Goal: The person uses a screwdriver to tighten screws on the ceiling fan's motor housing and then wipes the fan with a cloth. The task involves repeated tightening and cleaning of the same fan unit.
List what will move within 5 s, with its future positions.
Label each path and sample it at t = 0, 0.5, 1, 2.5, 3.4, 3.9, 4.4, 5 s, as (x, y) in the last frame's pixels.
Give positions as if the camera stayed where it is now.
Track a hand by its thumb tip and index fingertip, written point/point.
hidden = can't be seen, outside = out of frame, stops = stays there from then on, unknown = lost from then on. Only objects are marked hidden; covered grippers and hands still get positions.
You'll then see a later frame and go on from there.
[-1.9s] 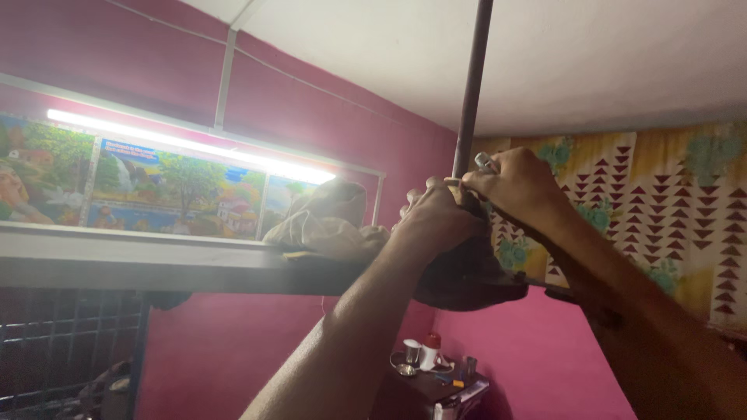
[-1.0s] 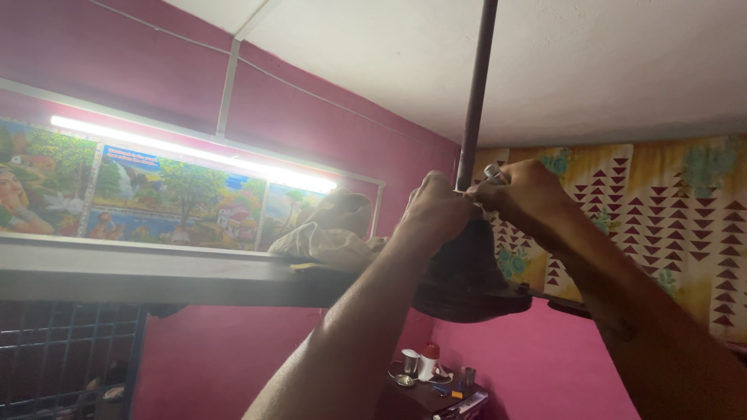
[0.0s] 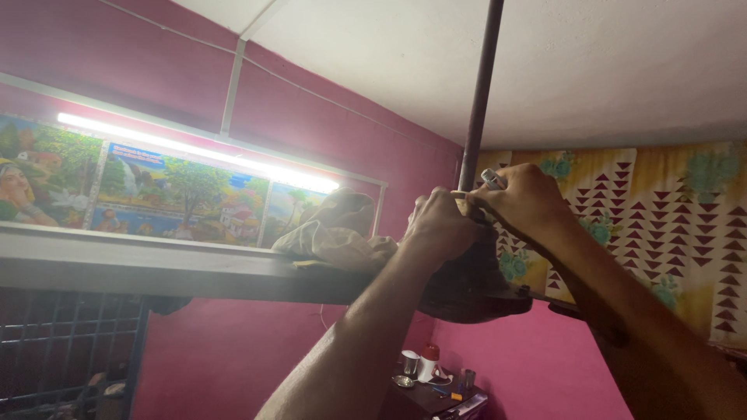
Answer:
clear-handled tester screwdriver: (493, 181) (489, 184) (539, 165) (551, 202) (545, 205) (543, 205) (533, 209) (532, 202)
left hand: (493, 232)/(474, 215) (495, 240)/(475, 221) (500, 241)/(450, 197) (503, 239)/(466, 212) (501, 238)/(464, 212) (504, 239)/(464, 210) (500, 240)/(479, 217) (503, 232)/(467, 208)
right hand: (473, 193)/(489, 205) (476, 197)/(488, 208) (532, 135)/(524, 145) (554, 192)/(572, 192) (549, 196)/(567, 196) (547, 197)/(566, 198) (532, 210)/(546, 203) (529, 203)/(542, 192)

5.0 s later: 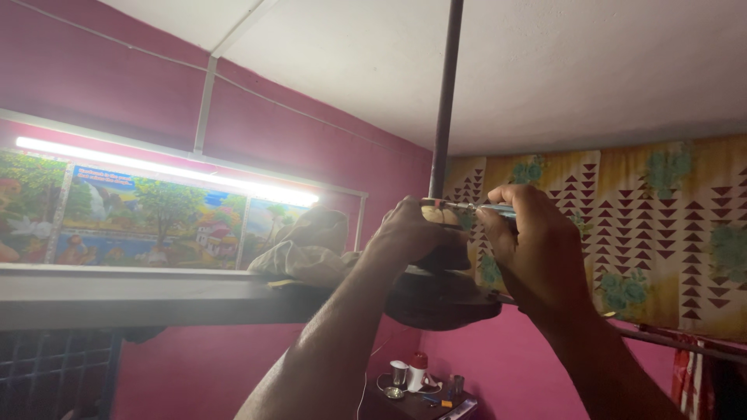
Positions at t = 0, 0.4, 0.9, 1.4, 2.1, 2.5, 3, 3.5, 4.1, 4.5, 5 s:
clear-handled tester screwdriver: (488, 209) (484, 209) (544, 272) (511, 292) (496, 294) (479, 283) (474, 286) (475, 285) (461, 282) (472, 291) (520, 286)
left hand: (467, 238)/(434, 216) (462, 239)/(440, 219) (463, 237)/(429, 208) (463, 237)/(439, 217) (466, 237)/(428, 208) (468, 235)/(431, 215) (463, 242)/(401, 207) (458, 249)/(400, 223) stops
right hand: (485, 210)/(496, 198) (486, 213)/(495, 200) (521, 274)/(549, 274) (501, 300)/(524, 290) (496, 303)/(517, 303) (470, 292)/(490, 282) (464, 295)/(485, 284) (464, 294)/(487, 284) (459, 295)/(475, 291) (468, 303)/(482, 290) (522, 308)/(540, 291)

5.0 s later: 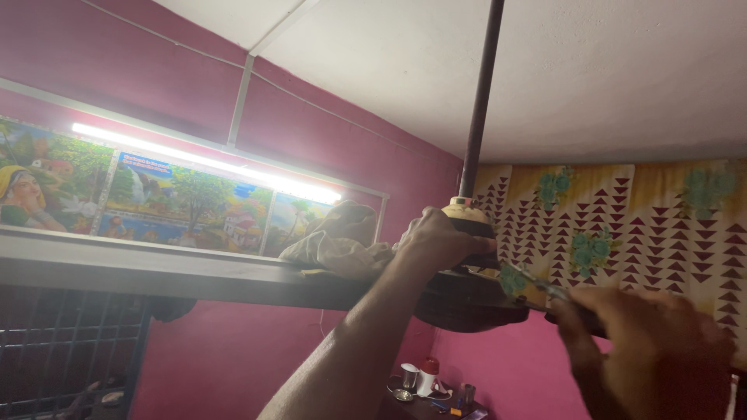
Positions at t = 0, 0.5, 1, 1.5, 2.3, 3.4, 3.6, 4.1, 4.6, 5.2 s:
clear-handled tester screwdriver: (558, 294) (521, 302) (519, 296) (569, 270) (539, 253) (524, 261) (520, 257) (517, 266) (523, 277) (544, 286)
dark bell-shaped fan canopy with cream top: (466, 232) (464, 233) (468, 224) (465, 212) (472, 202) (470, 207) stops
left hand: (495, 246)/(434, 223) (495, 246)/(436, 226) (499, 230)/(438, 218) (496, 221)/(439, 205) (502, 207)/(445, 196) (501, 212)/(456, 207) (501, 212)/(448, 203) stops
right hand: (559, 316)/(579, 301) (529, 308)/(551, 310) (519, 307)/(541, 304) (562, 277)/(595, 276) (529, 249)/(553, 254) (510, 260)/(532, 262) (500, 254)/(520, 258) (515, 271)/(524, 271) (525, 289)/(547, 286) (543, 300)/(577, 294)

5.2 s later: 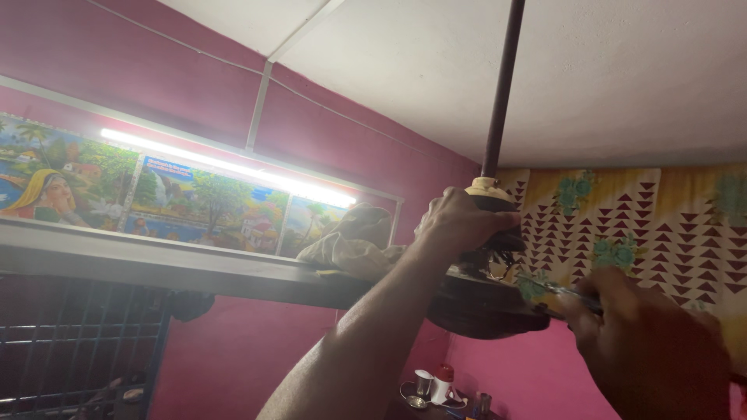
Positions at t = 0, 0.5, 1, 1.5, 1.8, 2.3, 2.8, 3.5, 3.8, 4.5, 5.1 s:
clear-handled tester screwdriver: (565, 294) (536, 265) (615, 224) (587, 111) (544, 115) (531, 139) (527, 133) (522, 131) (524, 130) (529, 126) (531, 126)
dark bell-shaped fan canopy with cream top: (487, 215) (486, 214) (491, 183) (491, 183) (488, 180) stops
left hand: (521, 219)/(466, 208) (518, 222)/(471, 212) (526, 187)/(472, 183) (527, 190)/(461, 171) (525, 190)/(459, 172) (522, 191)/(459, 169) (523, 184)/(463, 166) (525, 183)/(462, 168) (524, 183)/(460, 166) (524, 190)/(451, 164) (528, 197)/(455, 164)
right hand: (565, 309)/(600, 303) (529, 268)/(554, 265) (603, 220)/(630, 228) (590, 104)/(603, 87) (523, 121)/(527, 122) (506, 146)/(523, 146) (505, 143)/(525, 147) (507, 141)/(523, 148) (503, 143)/(525, 150) (507, 138)/(525, 144) (503, 137)/(511, 150)

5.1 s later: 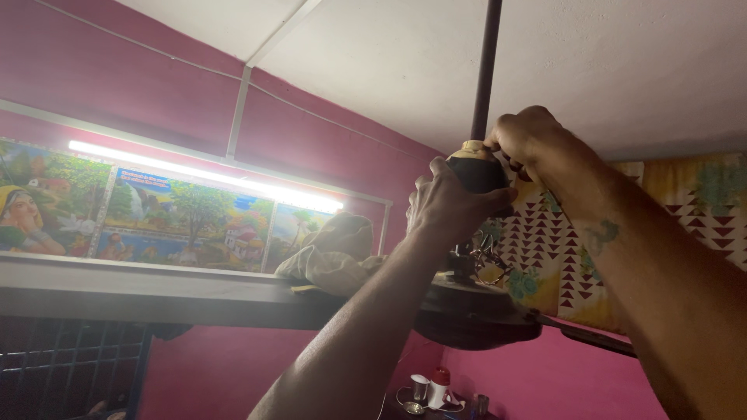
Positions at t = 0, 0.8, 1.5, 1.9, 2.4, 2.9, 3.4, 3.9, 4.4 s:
clear-handled tester screwdriver: (517, 126) (520, 125) (574, 211) (592, 259) (552, 254) (546, 261) (543, 240) (549, 245) (547, 268)
left hand: (516, 200)/(441, 167) (517, 206)/(432, 168) (543, 255)/(544, 243) (490, 246)/(500, 245) (467, 251)/(469, 244) (469, 249)/(479, 250) (457, 245)/(456, 247) (474, 238)/(467, 239) (463, 244)/(461, 249)
right hand: (488, 138)/(497, 151) (493, 137)/(508, 140) (563, 184)/(559, 182) (582, 253)/(599, 256) (558, 250)/(569, 264) (556, 258)/(565, 270) (546, 243)/(560, 240) (556, 247)/(572, 246) (547, 268)/(558, 266)

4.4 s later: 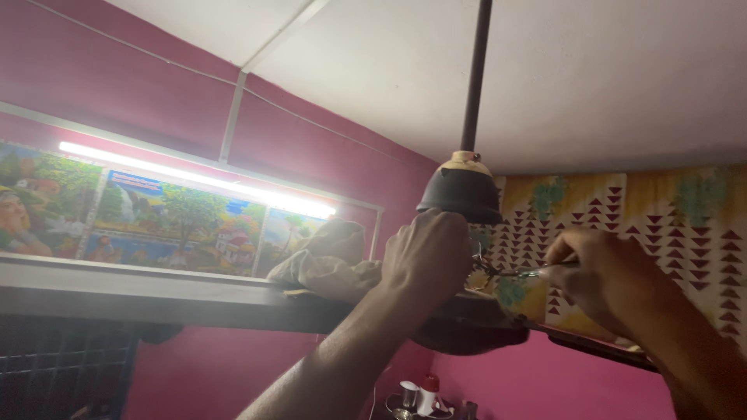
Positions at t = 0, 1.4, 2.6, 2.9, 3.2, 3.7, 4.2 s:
clear-handled tester screwdriver: (537, 273) (593, 235) (495, 254) (503, 248) (511, 236) (506, 236) (500, 237)
left hand: (457, 249)/(455, 254) (472, 257)/(468, 253) (466, 249)/(452, 247) (470, 249)/(471, 241) (461, 252)/(461, 250) (458, 244)/(455, 247) (449, 238)/(446, 243)
right hand: (537, 273)/(548, 271) (587, 243)/(615, 234) (484, 268)/(484, 269) (488, 254)/(483, 253) (489, 243)/(488, 240) (494, 236)/(509, 256) (482, 234)/(498, 253)

